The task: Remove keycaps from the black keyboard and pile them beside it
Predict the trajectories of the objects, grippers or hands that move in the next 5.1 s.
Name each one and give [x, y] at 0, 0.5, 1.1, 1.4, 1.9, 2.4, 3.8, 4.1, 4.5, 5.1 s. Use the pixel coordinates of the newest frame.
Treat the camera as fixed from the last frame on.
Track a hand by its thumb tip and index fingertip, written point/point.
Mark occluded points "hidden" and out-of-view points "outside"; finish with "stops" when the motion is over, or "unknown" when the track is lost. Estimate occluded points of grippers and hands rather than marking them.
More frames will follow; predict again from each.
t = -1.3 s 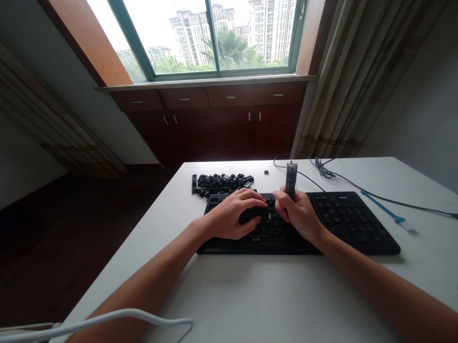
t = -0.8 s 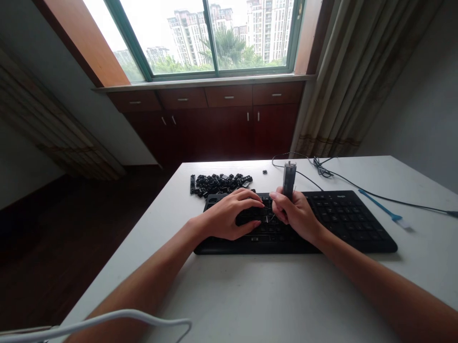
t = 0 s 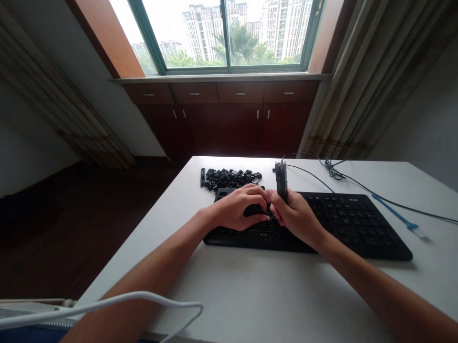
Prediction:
dark gray keycap puller: [282, 187] [278, 196] [282, 194] [290, 186] [289, 188] [281, 201] [312, 183] [317, 181] stops
left hand: [268, 220]/[269, 215] [272, 225]/[271, 213] [280, 221]/[290, 202] [283, 221]/[290, 201] [281, 232]/[285, 205] [275, 230]/[280, 215] [277, 223]/[283, 203] [269, 212]/[270, 199] [284, 226]/[290, 212] [245, 178]/[242, 170]
right hand: [269, 192]/[274, 210] [263, 204]/[270, 216] [267, 199]/[271, 208] [275, 187]/[280, 202] [273, 192]/[282, 211] [265, 208]/[269, 214] [297, 175]/[296, 194] [299, 175]/[294, 190] [299, 176]/[294, 182] [297, 178]/[294, 183]

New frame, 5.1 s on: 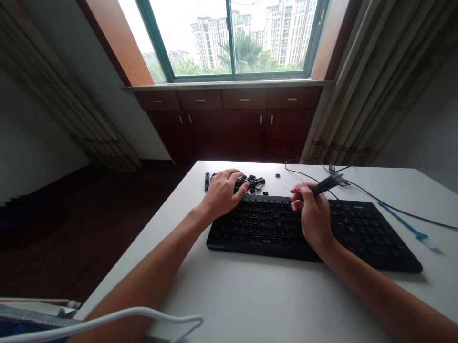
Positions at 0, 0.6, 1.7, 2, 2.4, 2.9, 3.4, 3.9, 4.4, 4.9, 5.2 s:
dark gray keycap puller: [321, 188] [321, 189] [302, 197] [299, 198] [299, 195] [302, 189] [298, 193] [292, 193] [296, 195] [298, 199] [293, 205]
left hand: [247, 184]/[245, 175] [245, 185]/[242, 181] [278, 225]/[284, 216] [278, 219]/[282, 212] [273, 218]/[280, 216] [277, 224]/[283, 222] [278, 218]/[281, 209] [277, 217]/[280, 209] [275, 226]/[280, 221] [277, 227]/[282, 225] [283, 226]/[284, 231]
right hand: [299, 184]/[296, 190] [303, 182]/[296, 193] [286, 195]/[294, 215] [284, 197]/[292, 218] [281, 198]/[287, 223] [283, 191]/[294, 217] [281, 197]/[293, 219] [278, 196]/[287, 217] [279, 196]/[282, 218] [279, 201]/[286, 224] [272, 212]/[289, 234]

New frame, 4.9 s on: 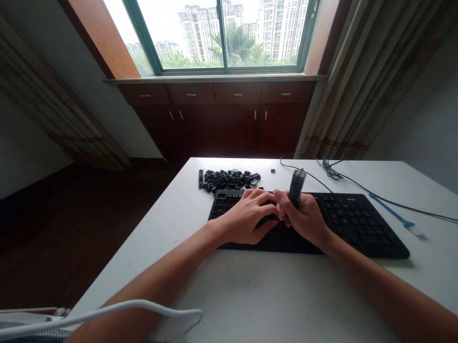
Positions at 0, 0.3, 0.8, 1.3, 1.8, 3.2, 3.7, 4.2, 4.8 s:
left hand: [275, 222]/[279, 219] [280, 220]/[281, 226] [286, 221]/[295, 205] [288, 227]/[293, 198] [274, 219]/[292, 203] [273, 213]/[283, 202] [271, 213]/[283, 201] [271, 213]/[281, 200] [276, 224]/[284, 209]
right hand: [276, 196]/[283, 219] [270, 207]/[286, 228] [279, 191]/[290, 216] [280, 191]/[291, 214] [282, 190]/[295, 214] [279, 196]/[294, 219] [278, 196]/[293, 219] [276, 196]/[293, 217] [279, 197]/[282, 219]

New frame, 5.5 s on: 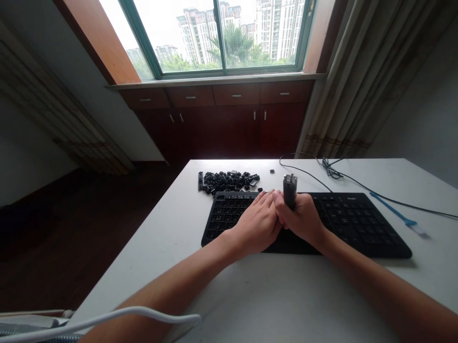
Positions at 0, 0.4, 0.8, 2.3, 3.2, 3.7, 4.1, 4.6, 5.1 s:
dark gray keycap puller: [290, 196] [292, 198] [313, 183] [296, 189] [292, 188] [280, 183] [281, 184] [283, 185] [292, 186]
left hand: [282, 219]/[288, 200] [283, 218]/[293, 197] [288, 221]/[285, 195] [269, 208]/[275, 206] [272, 214]/[276, 213] [272, 214]/[276, 214] [270, 214]/[275, 213] [274, 214]/[276, 209] [281, 213]/[288, 191]
right hand: [273, 198]/[283, 219] [277, 194]/[285, 216] [293, 180]/[297, 203] [279, 192]/[290, 213] [276, 194]/[290, 211] [268, 192]/[283, 204] [270, 190]/[281, 202] [268, 189]/[277, 208] [278, 182]/[284, 204]

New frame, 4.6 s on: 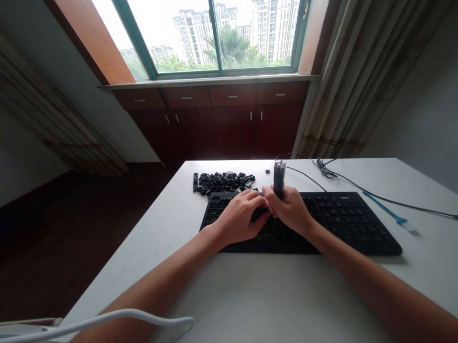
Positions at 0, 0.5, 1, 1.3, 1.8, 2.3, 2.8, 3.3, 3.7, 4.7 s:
dark gray keycap puller: [278, 186] [287, 186] [289, 183] [291, 184] [286, 190] [279, 189] [287, 187] [304, 182] stops
left hand: [269, 214]/[272, 209] [277, 214]/[284, 192] [269, 221]/[282, 195] [267, 214]/[271, 203] [263, 219]/[271, 209] [271, 215]/[274, 223] [274, 212]/[282, 211] [277, 217]/[278, 198] [267, 218]/[264, 205] [229, 182]/[227, 180]
right hand: [263, 190]/[272, 209] [273, 183]/[279, 205] [273, 186]/[281, 207] [273, 189]/[287, 208] [269, 193]/[277, 215] [261, 197]/[275, 217] [269, 188]/[278, 212] [283, 181]/[289, 202] [287, 180]/[293, 200] [286, 180]/[293, 200]

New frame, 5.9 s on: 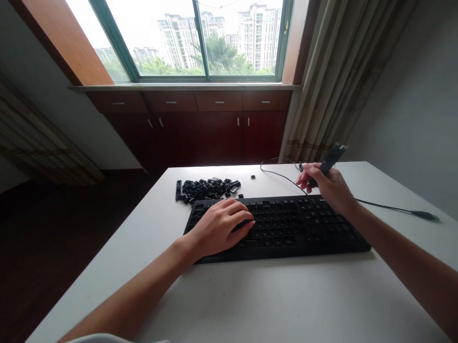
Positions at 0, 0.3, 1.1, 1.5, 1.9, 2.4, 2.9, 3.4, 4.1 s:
dark gray keycap puller: [324, 169] [348, 177] [313, 202] [318, 199] [321, 195] [322, 199] [320, 203] [329, 199] [313, 200]
black keyboard: [276, 226] [276, 226] [276, 226] [279, 228] [277, 228] [276, 234] [274, 240] [270, 240] [270, 240]
left hand: [251, 225]/[254, 221] [271, 255]/[279, 247] [236, 206]/[235, 200] [250, 266]/[254, 200] [251, 269]/[256, 203] [246, 275]/[254, 204] [243, 284]/[247, 204] [253, 220]/[256, 215] [237, 202]/[248, 204]
right hand: [304, 165]/[302, 181] [327, 172]/[320, 182] [300, 199]/[294, 190] [303, 197]/[296, 190] [307, 193]/[302, 186] [305, 200]/[298, 191] [301, 203]/[293, 195] [302, 191]/[300, 192] [300, 200]/[305, 183]

